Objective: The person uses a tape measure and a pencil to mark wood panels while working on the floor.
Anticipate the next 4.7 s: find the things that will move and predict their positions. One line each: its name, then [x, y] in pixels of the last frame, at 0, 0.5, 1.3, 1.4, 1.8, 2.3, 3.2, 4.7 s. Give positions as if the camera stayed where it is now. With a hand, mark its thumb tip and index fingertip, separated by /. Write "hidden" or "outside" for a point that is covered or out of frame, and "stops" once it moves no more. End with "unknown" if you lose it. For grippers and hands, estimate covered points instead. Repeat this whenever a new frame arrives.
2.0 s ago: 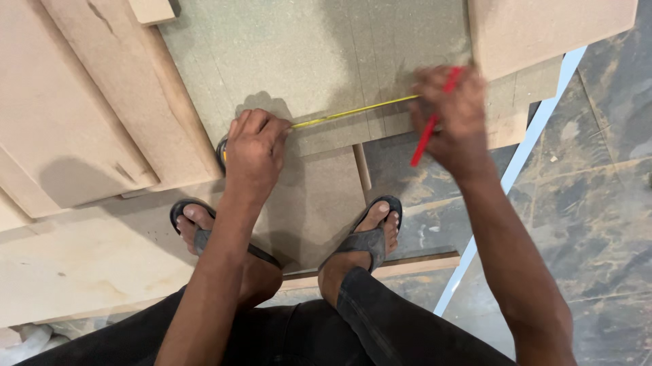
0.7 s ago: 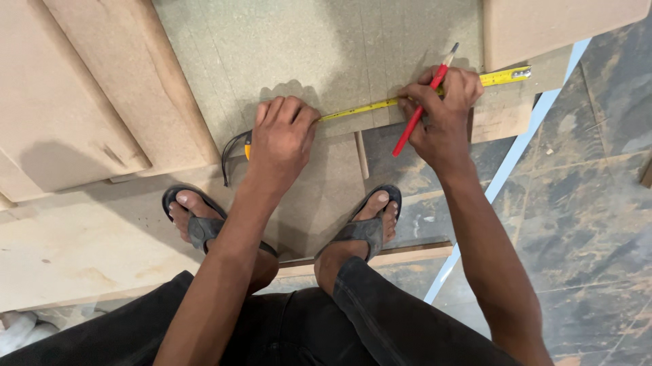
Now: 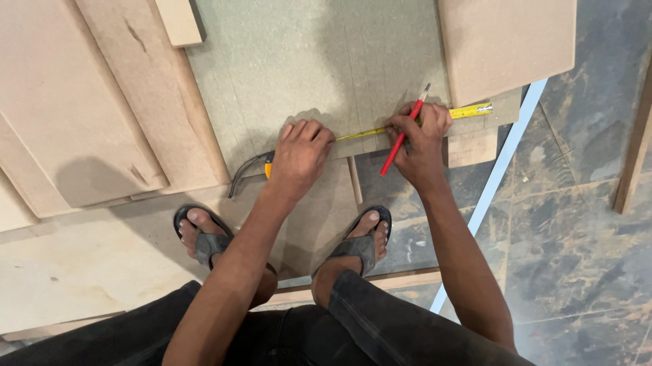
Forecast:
red pencil: [405, 129] [406, 130] [405, 129] [406, 129] [405, 129] [405, 129] [433, 146] [433, 141]
right hand: [388, 133]/[390, 125] [390, 131]/[390, 124] [390, 132]/[391, 124] [390, 131]/[391, 125] [390, 131]/[391, 124] [389, 130]/[390, 124] [401, 139]/[398, 134] [401, 139]/[395, 134]

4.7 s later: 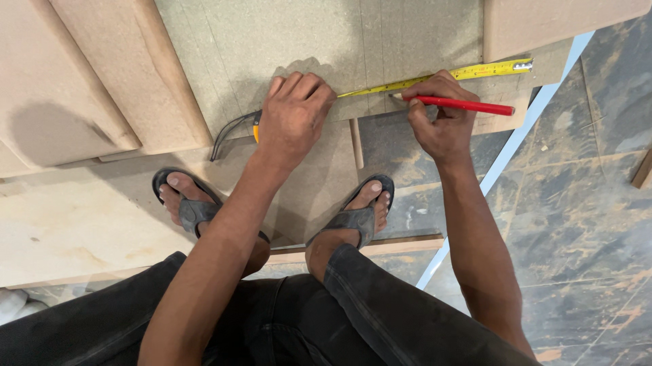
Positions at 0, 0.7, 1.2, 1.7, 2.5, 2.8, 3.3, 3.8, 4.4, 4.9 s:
yellow and black tape measure: [259, 128] [258, 128] [259, 127] [257, 108] [142, 65] [101, 49] stops
red pencil: [454, 104] [453, 104] [455, 103] [493, 127] [500, 128] [595, 119] [428, 124] [350, 153] [391, 156] [398, 155]
left hand: [330, 101]/[329, 98] [330, 100]/[329, 97] [330, 101]/[331, 95] [263, 95]/[229, 53] outside outside [326, 93]/[274, 16] outside outside outside
right hand: [415, 100]/[409, 94] [415, 99]/[408, 92] [415, 97]/[410, 91] [452, 116]/[450, 105] [467, 103]/[465, 91] [532, 77]/[523, 56] [409, 115]/[410, 79] [332, 140]/[364, 117] [380, 127]/[384, 119] [384, 126]/[388, 119]

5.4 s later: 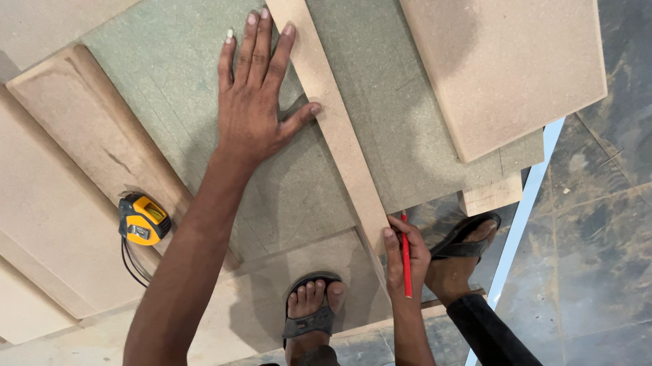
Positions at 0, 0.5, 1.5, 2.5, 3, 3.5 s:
red pencil: [406, 255] [409, 255] [408, 253] [406, 253] [424, 256] [451, 219]
long narrow wooden strip: [331, 114] [338, 128] [337, 120] [340, 124] [348, 135] [347, 135]
left hand: [325, 109]/[290, 32] [323, 105]/[288, 34] [327, 103]/[288, 29] [344, 133]/[296, 27] [352, 148]/[307, 36] [351, 148]/[305, 37]
right hand: [388, 230]/[390, 218] [390, 235]/[393, 219] [390, 231]/[391, 217] [388, 232]/[391, 216] [411, 236]/[410, 219] [417, 212]/[412, 200]

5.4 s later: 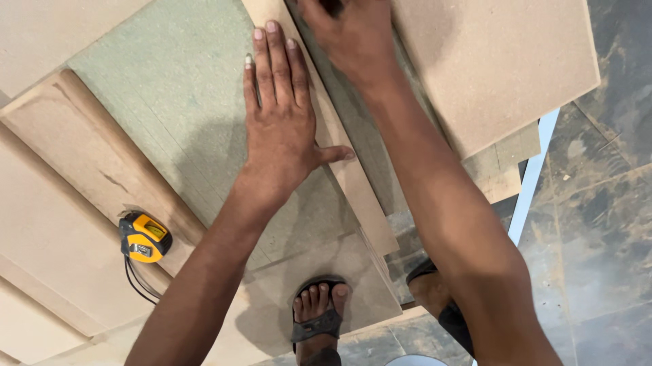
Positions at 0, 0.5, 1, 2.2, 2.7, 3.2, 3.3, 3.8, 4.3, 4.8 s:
red pencil: hidden hidden outside [383, 141] [364, 95] [339, 37] [333, 23] [431, 268] [423, 277] [372, 269]
long narrow wooden strip: [324, 117] [322, 111] [323, 113] [332, 129] [328, 115] [330, 116] [331, 117] [339, 135] [323, 148] [154, 217]
left hand: [350, 158]/[289, 43] [349, 161]/[290, 45] [349, 161]/[292, 46] [348, 152]/[289, 44] [349, 157]/[287, 42] [348, 158]/[291, 44] [347, 157]/[291, 43] [351, 151]/[290, 42] [331, 148]/[292, 110] [172, 255]/[102, 234]

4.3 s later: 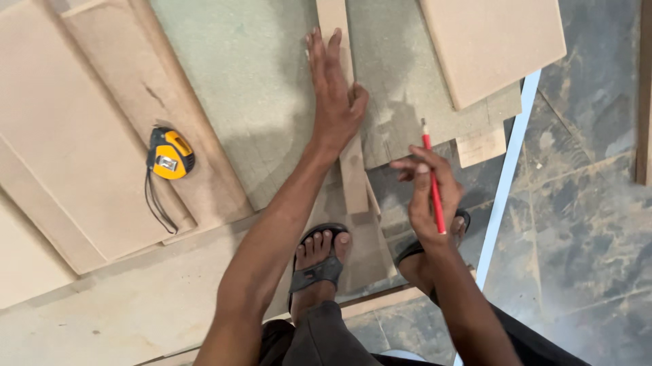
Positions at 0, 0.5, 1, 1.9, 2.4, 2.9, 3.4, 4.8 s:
yellow and black tape measure: [170, 154] [170, 154] [170, 154] [178, 150] [175, 158] [194, 162] [214, 157] [173, 174]
red pencil: [433, 177] [390, 169] [275, 157] [261, 137] [258, 137] [263, 139] [262, 139] [254, 140]
long narrow wooden strip: [343, 91] [184, 130] [66, 177] [41, 165] stops
left hand: [353, 85]/[331, 32] [208, 150]/[162, 101] [98, 207]/[41, 170] [197, 156]/[136, 126] [192, 168]/[134, 140] [173, 164]/[190, 144] [195, 158]/[204, 135] [152, 179]/[162, 162]
right hand: [422, 164]/[416, 147] [378, 158]/[371, 141] [261, 157]/[252, 139] [253, 142]/[239, 120] [252, 144]/[238, 125] [257, 144]/[244, 125] [257, 145]/[242, 125] [248, 142]/[232, 124]

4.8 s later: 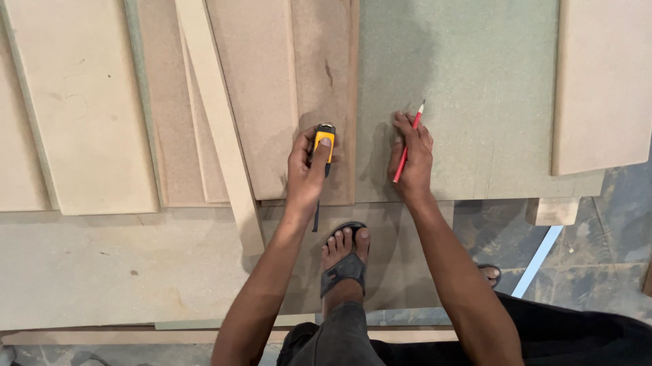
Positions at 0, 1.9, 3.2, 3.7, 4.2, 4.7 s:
yellow and black tape measure: [323, 144] [214, 162] [282, 192] [306, 197] [288, 210] [179, 185]
red pencil: [409, 141] [360, 144] [390, 165] [384, 162] [389, 167] [288, 148]
plain rectangular MDF panel: [260, 91] [248, 101] [331, 116] [332, 119] [332, 134] [235, 108]
MDF panel with a dark streak: [326, 91] [326, 91] hidden [370, 49] [384, 89] [283, 59]
left hand: [326, 141]/[328, 131] [224, 153]/[190, 134] [293, 184]/[273, 161] [313, 189]/[281, 168] [285, 188]/[273, 172] [179, 162]/[166, 142]
right hand: [399, 141]/[397, 121] [347, 144]/[354, 115] [359, 157]/[386, 141] [354, 167]/[388, 138] [356, 160]/[376, 149] [253, 143]/[276, 128]

